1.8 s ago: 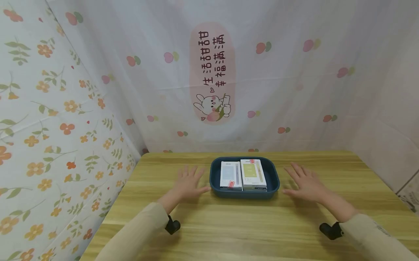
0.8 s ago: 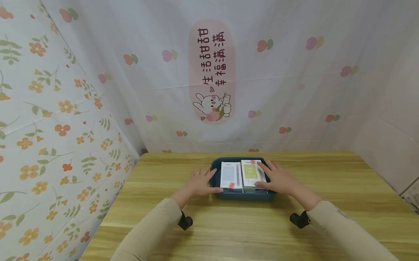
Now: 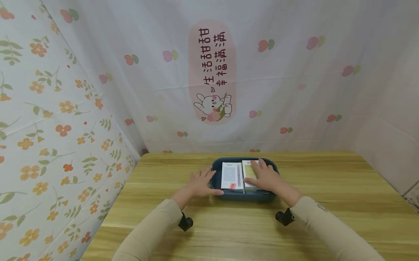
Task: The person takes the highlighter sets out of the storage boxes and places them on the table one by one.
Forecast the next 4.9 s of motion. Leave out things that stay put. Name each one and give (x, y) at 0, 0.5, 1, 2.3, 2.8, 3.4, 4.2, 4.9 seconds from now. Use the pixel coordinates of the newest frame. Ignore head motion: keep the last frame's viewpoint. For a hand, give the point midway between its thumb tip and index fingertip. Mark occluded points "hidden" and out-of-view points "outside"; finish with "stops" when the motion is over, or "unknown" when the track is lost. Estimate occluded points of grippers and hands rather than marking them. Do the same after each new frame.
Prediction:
white highlighter box with yellow-green panel: (254, 174) (254, 174) (254, 174) (255, 175) (258, 173) (264, 171) (279, 170) (291, 172)
right hand: (251, 171) (247, 173) (248, 173) (251, 172) (253, 170) (258, 167) (274, 167) (285, 167)

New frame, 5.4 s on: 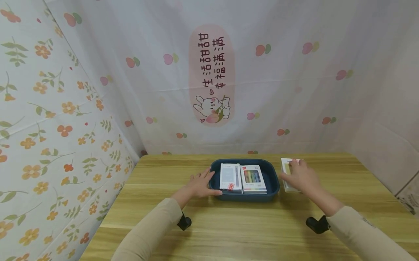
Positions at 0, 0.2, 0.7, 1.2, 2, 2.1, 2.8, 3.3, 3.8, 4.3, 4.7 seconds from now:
white highlighter box with yellow-green panel: (295, 174) (297, 176) (300, 186) (298, 201) (293, 214) (292, 215) (290, 218) (285, 221) (279, 224) (274, 226) (270, 226)
right hand: (288, 170) (290, 173) (293, 183) (293, 196) (287, 210) (286, 211) (282, 215) (277, 218) (272, 223) (268, 225) (264, 225)

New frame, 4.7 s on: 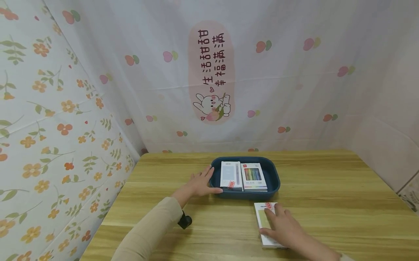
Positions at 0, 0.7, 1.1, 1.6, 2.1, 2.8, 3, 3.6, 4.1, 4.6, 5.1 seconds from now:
white highlighter box with yellow-green panel: (270, 224) (263, 224) (259, 224) stops
right hand: (265, 223) (257, 223) (253, 224) (252, 225) (251, 202) (248, 175) stops

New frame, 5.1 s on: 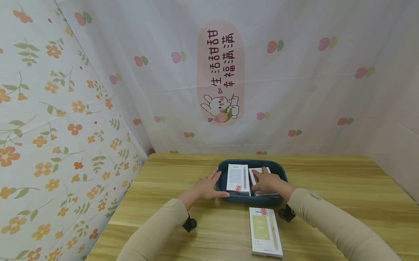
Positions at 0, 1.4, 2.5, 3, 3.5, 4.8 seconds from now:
white box of multicolored highlighters: (263, 181) (268, 172) (288, 175) (301, 185) (314, 198) (317, 233)
right hand: (255, 181) (261, 172) (282, 175) (294, 185) (306, 196) (308, 232)

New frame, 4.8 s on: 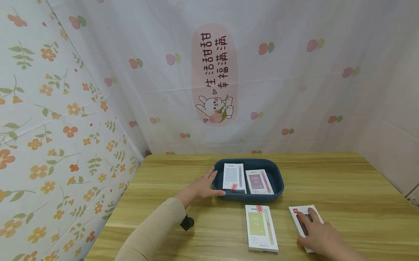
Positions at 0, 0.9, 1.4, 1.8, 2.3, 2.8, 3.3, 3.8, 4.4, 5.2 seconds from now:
white box of multicolored highlighters: (310, 228) (305, 228) (301, 230) (295, 230) (289, 229) stops
right hand: (302, 227) (295, 228) (291, 228) (287, 229) (281, 228) (279, 229) (282, 218) (281, 194) (265, 176) (251, 182)

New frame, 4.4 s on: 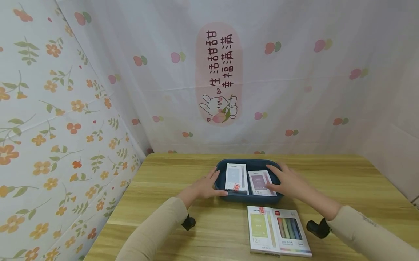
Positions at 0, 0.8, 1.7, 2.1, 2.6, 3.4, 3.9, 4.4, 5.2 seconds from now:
white highlighter box with purple panel: (261, 183) (262, 183) (262, 183) (262, 183) (263, 183) (263, 183) (264, 178) (267, 172) (282, 167)
right hand: (269, 177) (254, 183) (254, 183) (254, 182) (254, 182) (254, 181) (255, 175) (256, 167) (272, 162)

